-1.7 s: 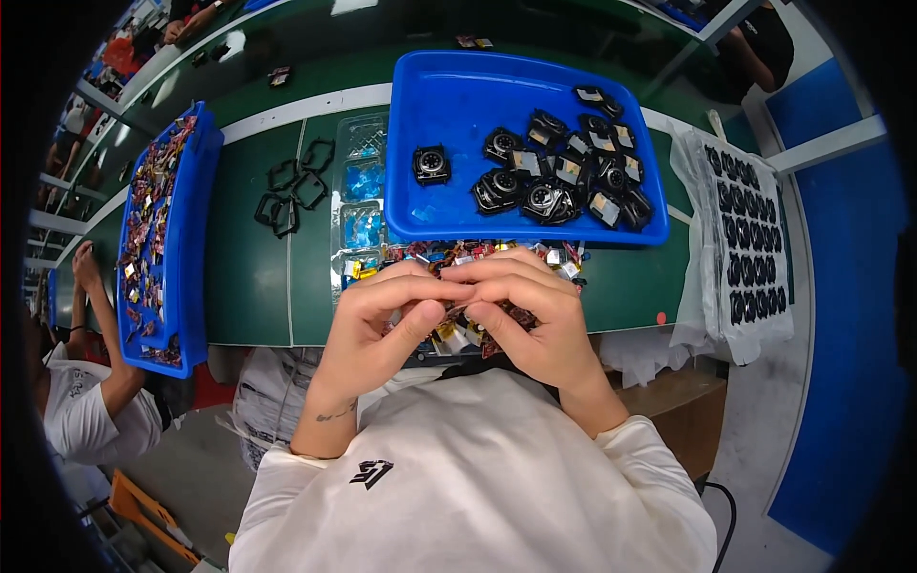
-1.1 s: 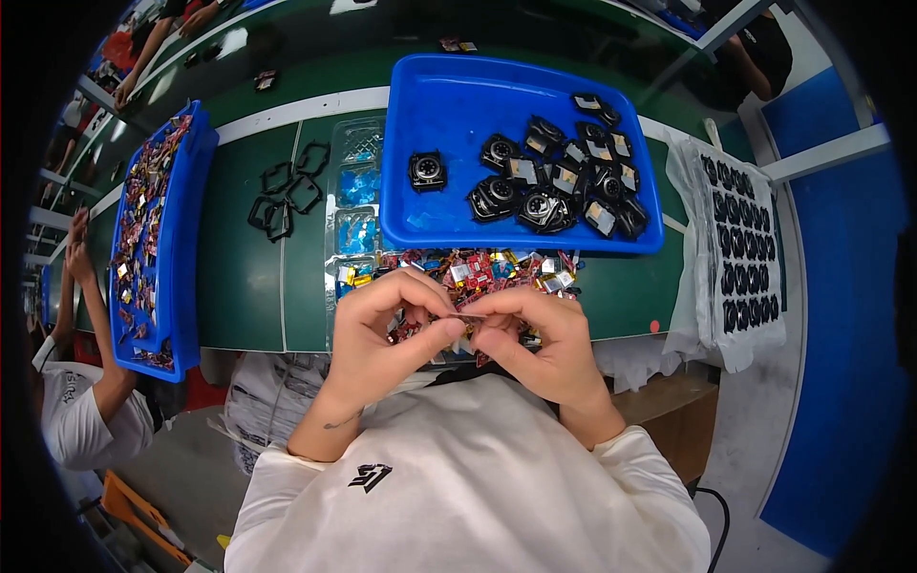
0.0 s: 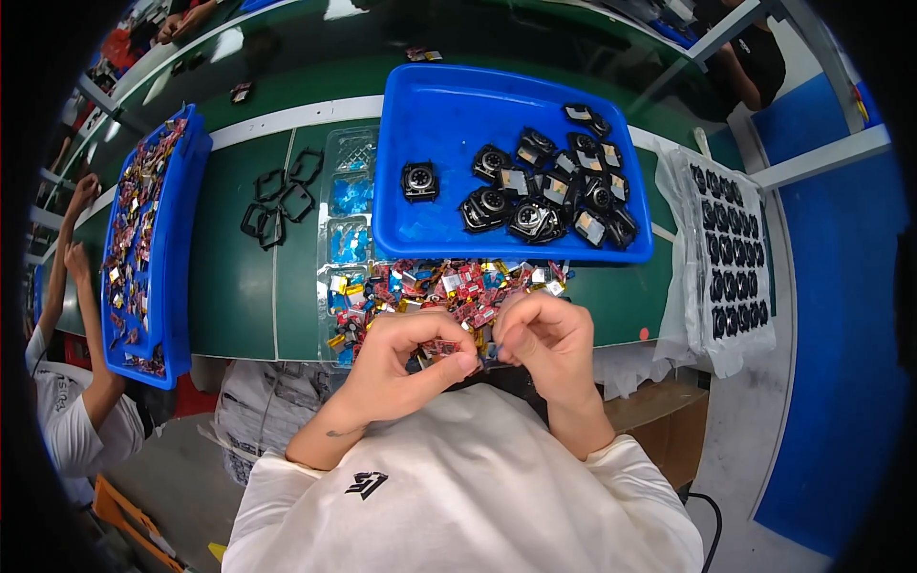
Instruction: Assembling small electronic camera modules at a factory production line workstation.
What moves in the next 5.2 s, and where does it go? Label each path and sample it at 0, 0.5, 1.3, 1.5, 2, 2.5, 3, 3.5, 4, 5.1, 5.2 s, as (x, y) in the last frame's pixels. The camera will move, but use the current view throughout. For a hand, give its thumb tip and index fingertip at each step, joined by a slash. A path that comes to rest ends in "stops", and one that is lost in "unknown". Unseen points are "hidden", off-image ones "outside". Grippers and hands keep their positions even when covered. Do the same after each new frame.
red circuit board with battery: (456, 355) (421, 341) (415, 340) (413, 342) (409, 311) (415, 301) (417, 308) (465, 297) (457, 297) (489, 55) (471, 62)
black plastic housing: (532, 219) (532, 219) (532, 222) (566, 225) (473, 288) (473, 290) (468, 288) (498, 300) (474, 299) (505, 59) (480, 63)
left hand: (468, 360)/(468, 354) (450, 347)/(449, 341) (450, 344)/(447, 339) (445, 345)/(440, 342) (445, 307)/(438, 305) (449, 287)/(442, 290) (453, 289)/(447, 288) (454, 312)/(450, 302) (448, 305)/(423, 293) (361, 284)/(359, 270) (367, 285)/(366, 268)
right hand: (499, 341)/(499, 342) (535, 238)/(542, 213) (530, 230)/(553, 203) (533, 239)/(556, 230) (480, 283)/(480, 247) (469, 297)/(463, 259) (474, 291)/(468, 263) (489, 290)/(494, 264) (475, 307)/(476, 278) (525, 59)/(535, 56) (523, 61)/(530, 55)

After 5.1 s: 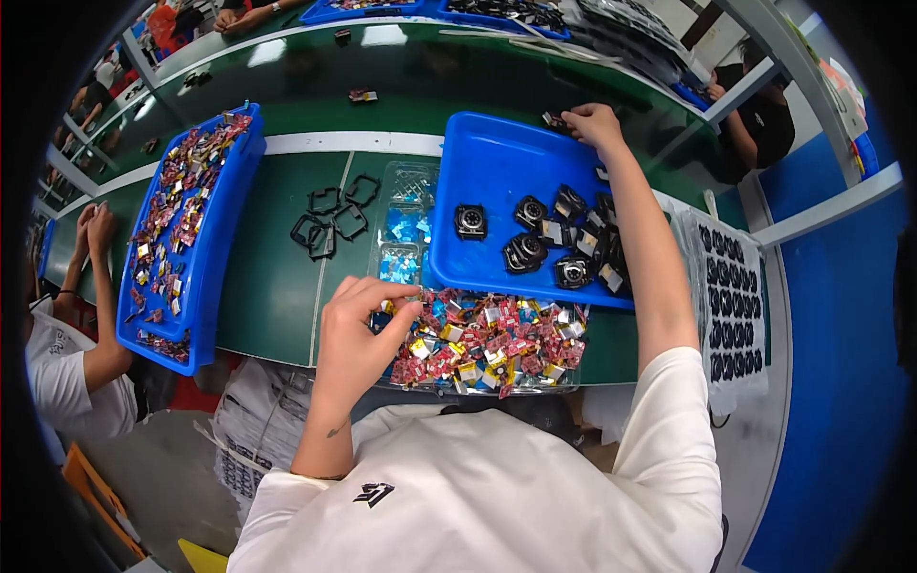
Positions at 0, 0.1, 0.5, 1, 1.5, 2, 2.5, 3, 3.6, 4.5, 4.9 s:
red circuit board with battery: hidden hidden hidden (522, 331) (512, 342) (512, 340) (504, 330) (492, 354) (476, 352) (468, 356) (465, 356)
black plastic housing: (573, 272) (573, 272) (573, 272) (573, 272) (573, 272) (573, 272) (573, 272) (573, 272) (573, 272) (567, 272) (607, 276)
left hand: (411, 305)/(410, 292) (414, 307)/(415, 292) (405, 307)/(400, 300) (466, 336)/(467, 316) (493, 356)/(470, 337) (478, 349)/(460, 324) (483, 343)/(491, 332) (495, 360)/(493, 343) (489, 355)/(489, 351) (483, 363)/(481, 359) (480, 364)/(478, 359)
right hand: (564, 117)/(572, 115) (564, 121)/(570, 115) (531, 309)/(528, 285) (505, 340)/(512, 319) (516, 339)/(533, 330) (518, 336)/(519, 317) (512, 336)/(499, 312) (519, 339)/(510, 321) (522, 365)/(524, 350) (574, 281)/(580, 254) (580, 288)/(604, 284)

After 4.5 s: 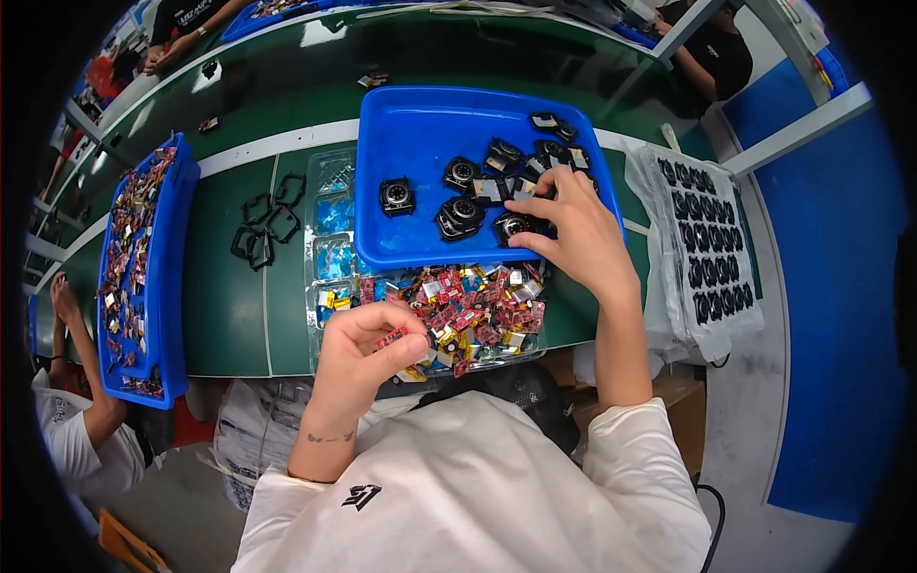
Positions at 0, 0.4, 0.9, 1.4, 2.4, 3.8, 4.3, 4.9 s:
red circuit board with battery: (391, 340) (387, 341) (401, 325) (399, 307) (445, 305) (504, 80) (464, 85) (464, 85)
black plastic housing: (514, 229) (554, 226) (461, 282) (442, 291) (467, 292) (512, 79) (465, 87) (465, 87)
left hand: (425, 343)/(422, 339) (422, 345)/(419, 340) (440, 309)/(436, 303) (432, 291)/(429, 291) (446, 313)/(444, 304) (320, 275)/(318, 263) (343, 280)/(338, 276) (413, 334)/(406, 315)
right hand: (524, 238)/(525, 208) (528, 244)/(554, 235) (467, 278)/(466, 237) (453, 301)/(446, 262) (476, 287)/(487, 269) (511, 64)/(516, 60) (467, 282)/(466, 263) (437, 338)/(438, 323)

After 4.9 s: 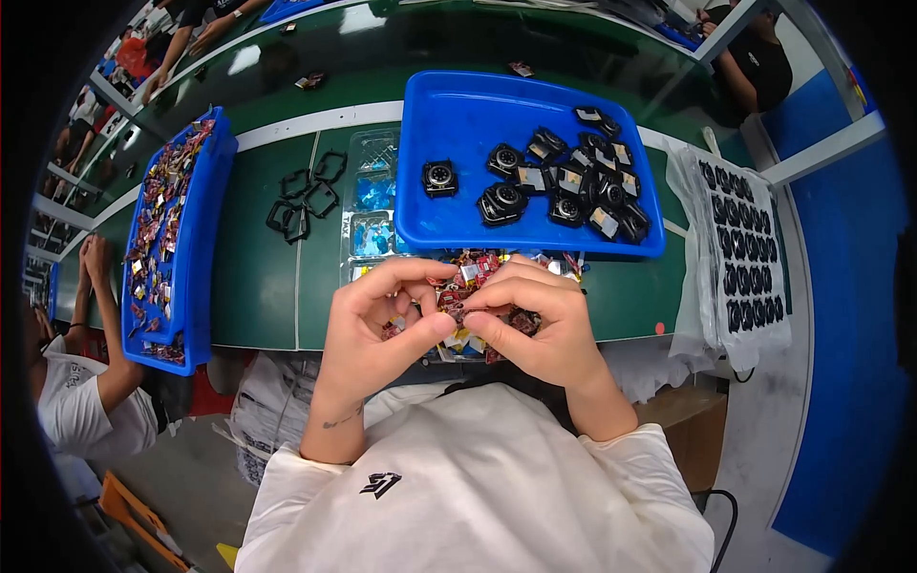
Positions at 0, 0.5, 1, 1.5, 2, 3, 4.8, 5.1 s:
red circuit board with battery: (454, 308) (464, 308) (473, 315) (469, 316) (471, 331) (425, 324) (469, 297) (484, 294)
left hand: (447, 314)/(442, 294) (447, 304)/(446, 302) (468, 319)/(457, 306) (478, 332)/(476, 315) (481, 335)/(478, 324) (461, 329)/(454, 326) (467, 301)/(464, 287) (482, 307)/(479, 298)
right hand: (471, 321)/(473, 306) (485, 319)/(486, 309) (494, 334)/(488, 314) (495, 320)/(498, 302) (513, 324)/(511, 320) (573, 219)/(595, 167) (507, 282)/(504, 258) (500, 294)/(505, 272)

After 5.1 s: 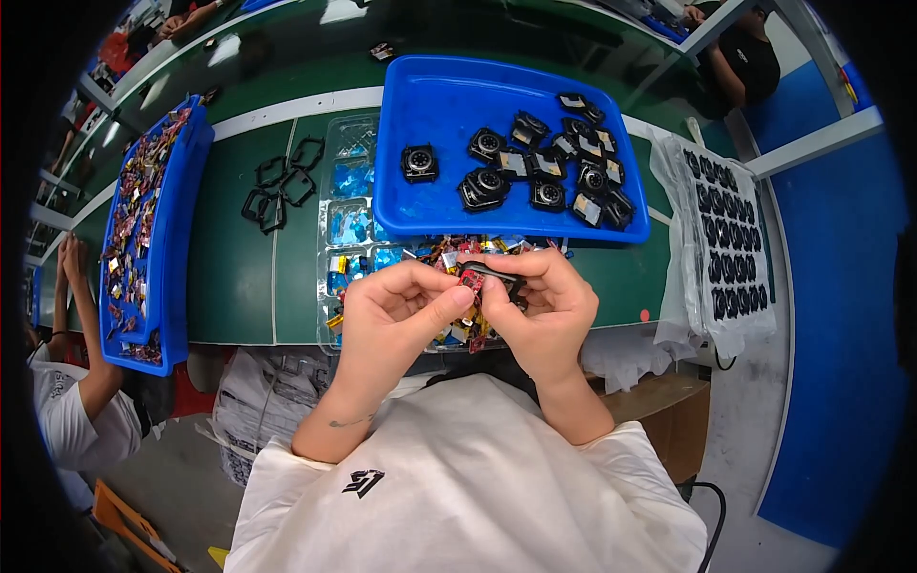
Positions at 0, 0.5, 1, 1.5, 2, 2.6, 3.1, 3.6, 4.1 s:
red circuit board with battery: (471, 281) (439, 264) (552, 57) (549, 65) (523, 56) stops
black plastic housing: (494, 279) (458, 263) (561, 55) (556, 62) (524, 58) stops
left hand: (467, 294)/(464, 286) (460, 284)/(437, 285) (386, 262)/(376, 293) (357, 255)/(351, 250) (387, 277)/(381, 264) (436, 321)/(437, 306) (451, 317)/(443, 304) (460, 315)/(452, 301) (455, 322)/(453, 319)
right hand: (486, 281)/(490, 259) (478, 273)/(469, 250) (561, 47)/(562, 53) (562, 58)/(569, 57) (512, 251)/(505, 246) (469, 316)/(460, 302) (481, 319)/(474, 296) (483, 307)/(478, 291) (489, 320)/(483, 322)

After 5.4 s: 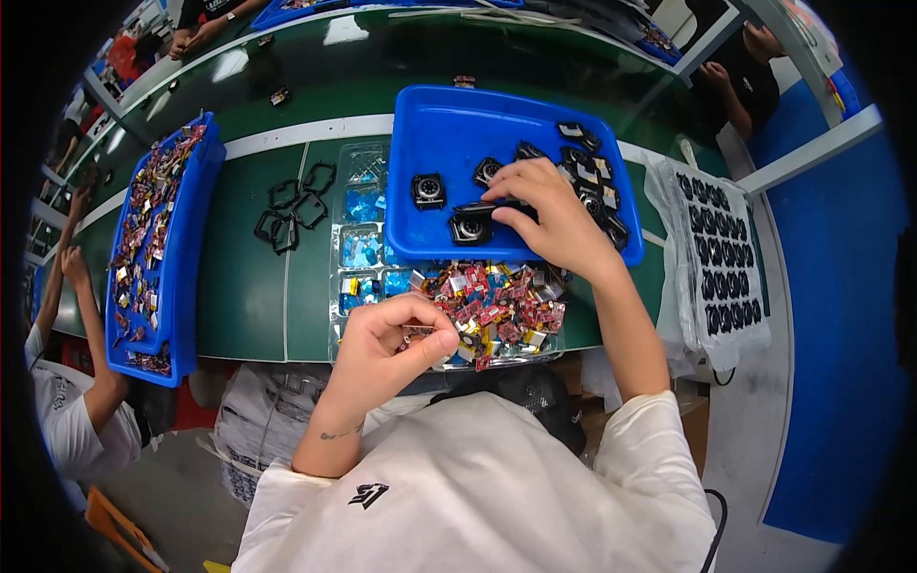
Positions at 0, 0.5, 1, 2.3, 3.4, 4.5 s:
red circuit board with battery: (418, 334) (426, 285) (429, 286) (467, 275) (549, 95) (549, 95)
black plastic housing: (483, 209) (479, 269) (475, 274) (487, 282) (553, 94) (553, 94)
left hand: (452, 338)/(451, 335) (462, 274)/(460, 272) (457, 271)/(456, 267) (463, 293)/(440, 279) (371, 292)/(364, 285) (454, 318)/(421, 257)
right hand: (506, 217)/(498, 195) (492, 270)/(483, 240) (479, 285)/(475, 253) (486, 298)/(487, 271) (567, 89)/(570, 71) (474, 322)/(481, 308)

